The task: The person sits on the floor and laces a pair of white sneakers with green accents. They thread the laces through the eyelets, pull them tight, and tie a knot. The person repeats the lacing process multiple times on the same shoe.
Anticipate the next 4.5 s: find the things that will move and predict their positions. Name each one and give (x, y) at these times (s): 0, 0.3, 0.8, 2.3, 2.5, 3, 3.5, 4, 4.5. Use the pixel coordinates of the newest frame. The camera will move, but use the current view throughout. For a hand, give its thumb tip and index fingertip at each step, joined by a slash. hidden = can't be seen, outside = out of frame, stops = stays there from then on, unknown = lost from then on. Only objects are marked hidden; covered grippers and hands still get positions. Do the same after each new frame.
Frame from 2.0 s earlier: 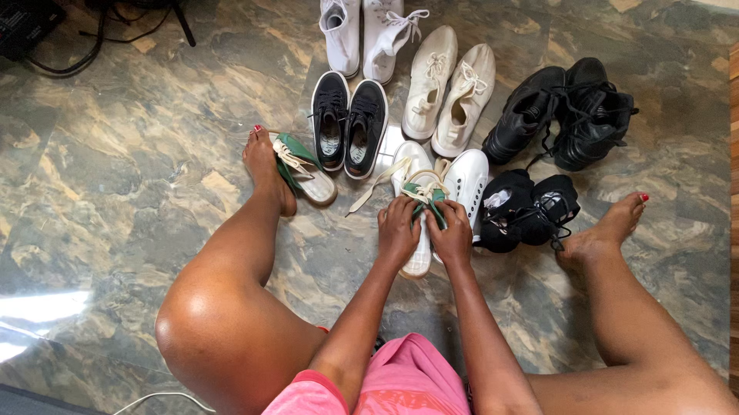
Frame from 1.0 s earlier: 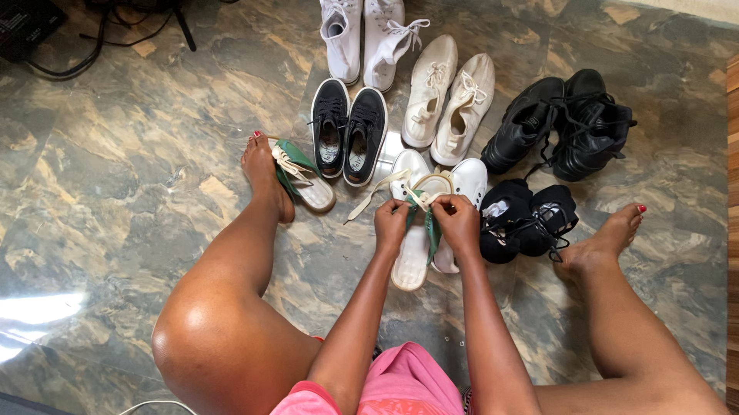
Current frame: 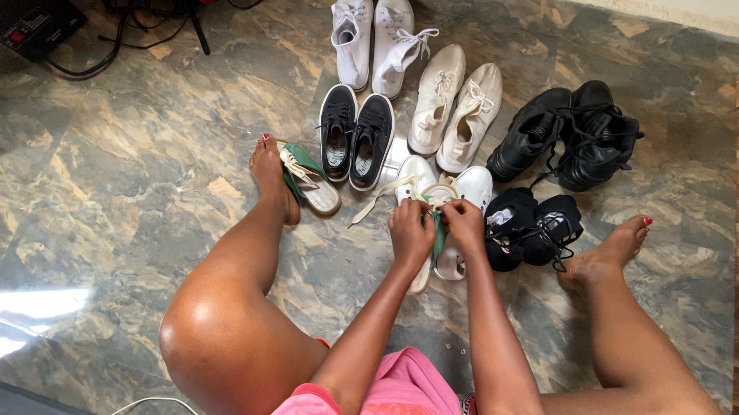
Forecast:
cream shoelace: (428, 201) (436, 203) (450, 199) (435, 193) (435, 190) (439, 197) (440, 193) (438, 200) (428, 193)
left hand: (428, 218)/(424, 212) (419, 219)/(414, 210) (440, 212)/(438, 207) (375, 180)/(381, 174) (384, 194)/(362, 188) (435, 219)/(433, 203) (434, 220)/(433, 205) (429, 211)/(430, 205) (429, 210)/(428, 203)
right hand: (444, 205)/(443, 207) (454, 202)/(451, 203) (457, 184)/(453, 178) (467, 190)/(462, 189) (458, 204)/(459, 196) (452, 205)/(454, 199) (451, 168)/(445, 151) (460, 176)/(461, 169) (437, 207)/(444, 202)

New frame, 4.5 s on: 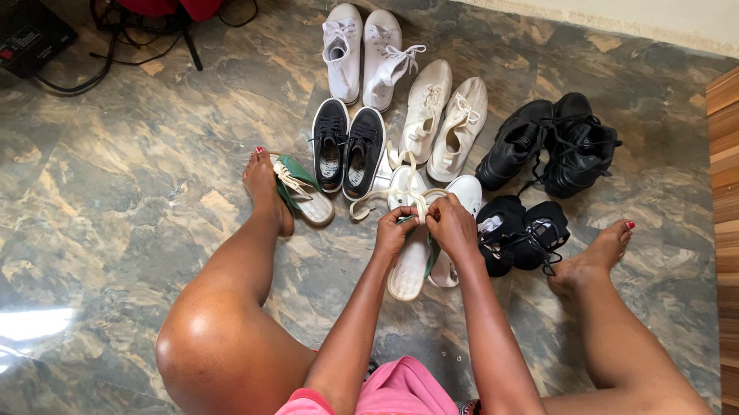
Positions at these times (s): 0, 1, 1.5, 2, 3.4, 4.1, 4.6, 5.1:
green and white lace-up shoe: (416, 248) (422, 246) (419, 248) (414, 246) (414, 246) (397, 244) (402, 245) (422, 247)
cream shoelace: (418, 203) (434, 208) (429, 205) (422, 207) (417, 195) (408, 214) (399, 209) (405, 214)
left hand: (419, 220)/(418, 213) (420, 221)/(420, 215) (421, 205)/(421, 199) (415, 186)/(422, 185) (416, 178)/(424, 172) (381, 217)/(385, 208) (382, 218)/(387, 204) (405, 216)/(401, 214)
right hand: (427, 217)/(434, 212) (475, 190)/(470, 193) (449, 187)/(441, 193) (435, 206)/(437, 208) (421, 210)/(420, 208) (438, 212)/(440, 197) (420, 224)/(417, 215) (439, 228)/(432, 222)

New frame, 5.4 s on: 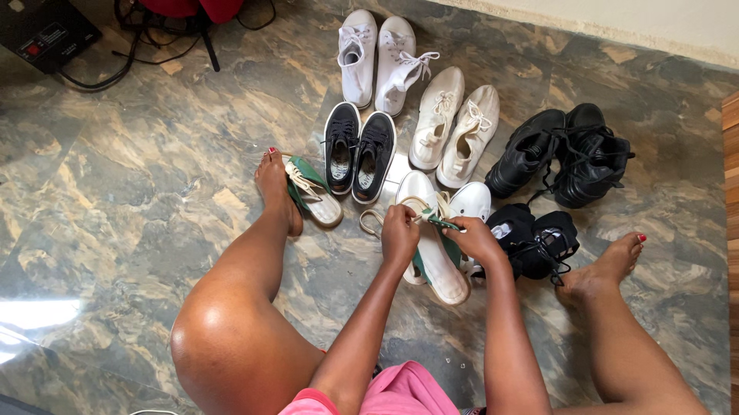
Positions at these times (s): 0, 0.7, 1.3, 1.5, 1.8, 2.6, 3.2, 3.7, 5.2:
cream shoelace: (419, 214) (419, 211) (422, 208) (412, 208) (411, 209) (410, 201) (426, 201) (422, 202) (428, 209)
left hand: (413, 220)/(412, 213) (414, 214)/(413, 210) (414, 210)/(414, 205) (385, 199)/(394, 200) (386, 192)/(384, 178) (340, 180)/(353, 188) (420, 203)/(424, 185) (415, 190)/(414, 190) (429, 219)/(418, 214)
right hand: (445, 231)/(443, 226) (447, 232)/(445, 234) (452, 227)/(449, 227) (455, 225)/(453, 228) (458, 223)/(456, 226) (461, 223)/(460, 227) (455, 226)/(454, 227) (454, 223)/(454, 229) (460, 223)/(458, 226)

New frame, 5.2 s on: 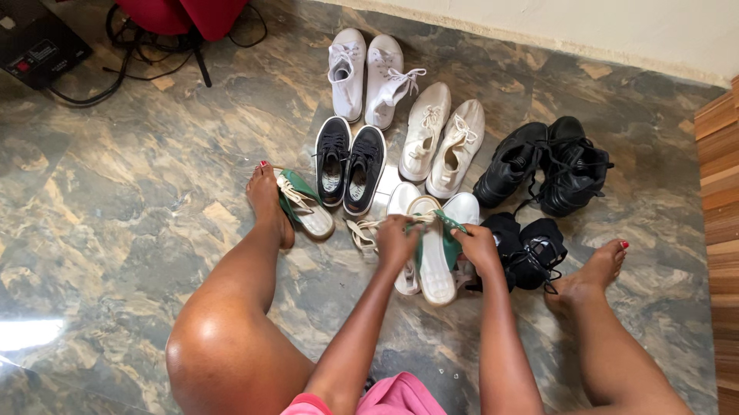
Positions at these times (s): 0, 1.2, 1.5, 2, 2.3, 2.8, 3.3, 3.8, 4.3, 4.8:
green and white lace-up shoe: (432, 251) (423, 260) (425, 263) (418, 258) (418, 260) (421, 268) (417, 262) (422, 268) (427, 265) (415, 265)
cream shoelace: (421, 218) (427, 219) (431, 221) (450, 215) (445, 215) (424, 225) (456, 214) (426, 226) (445, 234) (415, 221)
left hand: (423, 227)/(411, 223) (407, 229)/(414, 220) (417, 232)/(423, 225) (397, 228)/(403, 222) (400, 228)/(406, 223) (409, 235)/(415, 228) (399, 228)/(407, 225) (413, 234)/(422, 227) (415, 234)/(424, 232) (412, 228)/(413, 226)
right hand: (453, 231)/(451, 234) (443, 228)/(449, 223) (446, 218)/(447, 216) (516, 208)/(515, 208) (494, 210)/(497, 204) (436, 220)/(432, 216) (516, 203)/(513, 199) (436, 222)/(427, 214) (482, 203)/(481, 201) (421, 230)/(422, 220)

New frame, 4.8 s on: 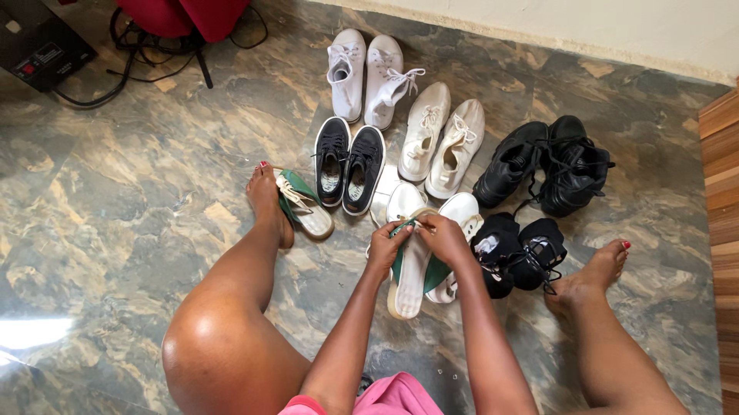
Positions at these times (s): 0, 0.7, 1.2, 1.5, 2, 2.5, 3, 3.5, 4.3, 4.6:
green and white lace-up shoe: (412, 264) (410, 263) (411, 264) (411, 264) (411, 264) (411, 264) (411, 264) (418, 263) (446, 151) (446, 151)
cream shoelace: (413, 221) (418, 217) (412, 216) (421, 215) (460, 159) (507, 118) (468, 132) (451, 127) (452, 147) (459, 177)
left hand: (411, 228)/(412, 226) (397, 226)/(396, 219) (384, 190)/(388, 188) (400, 147)/(406, 141) (447, 90)/(466, 70) (517, 79)/(537, 43) (472, 104)/(474, 99) (452, 85)/(458, 76) (444, 156)/(455, 148) (448, 181)/(459, 172)
right hand: (419, 230)/(420, 220) (437, 231)/(436, 228) (449, 233)/(450, 229) (494, 187)/(492, 183) (497, 137)/(492, 118) (540, 75)/(538, 58) (503, 108)/(490, 91) (438, 240)/(446, 239) (469, 157)/(484, 145) (456, 193)/(458, 167)

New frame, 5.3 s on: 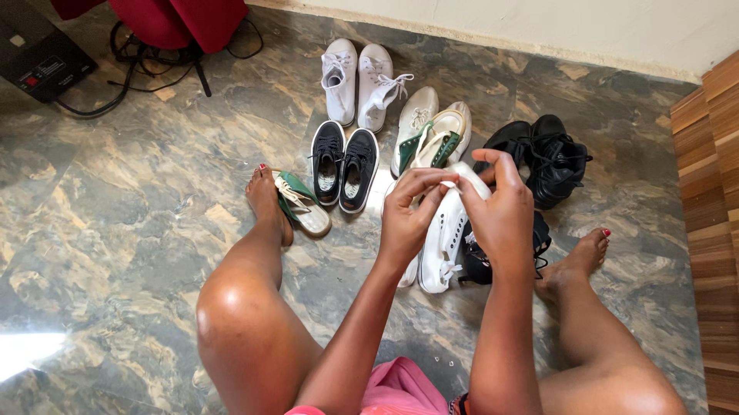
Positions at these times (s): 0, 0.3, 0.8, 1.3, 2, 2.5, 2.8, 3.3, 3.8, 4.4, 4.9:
cream shoelace: (454, 173) (441, 190) (453, 202) (442, 200) (421, 197) (431, 199) (429, 196) (430, 194) (431, 192) (450, 168) (438, 175)
left hand: (445, 188)/(454, 178) (433, 200)/(447, 183) (438, 220)/(443, 193) (453, 228)/(453, 213) (418, 208)/(424, 190) (435, 211)/(440, 197) (432, 215)/(435, 188) (430, 210)/(438, 196) (433, 208)/(440, 191) (467, 191)/(472, 171) (423, 178)/(435, 179)
right hand: (461, 177)/(475, 161) (455, 189)/(459, 182) (484, 184)/(482, 162) (469, 191)/(472, 172) (434, 210)/(432, 192) (449, 208)/(447, 198) (440, 209)/(440, 200) (445, 207)/(446, 200) (447, 204)/(448, 198) (482, 183)/(481, 175) (475, 168)/(469, 163)

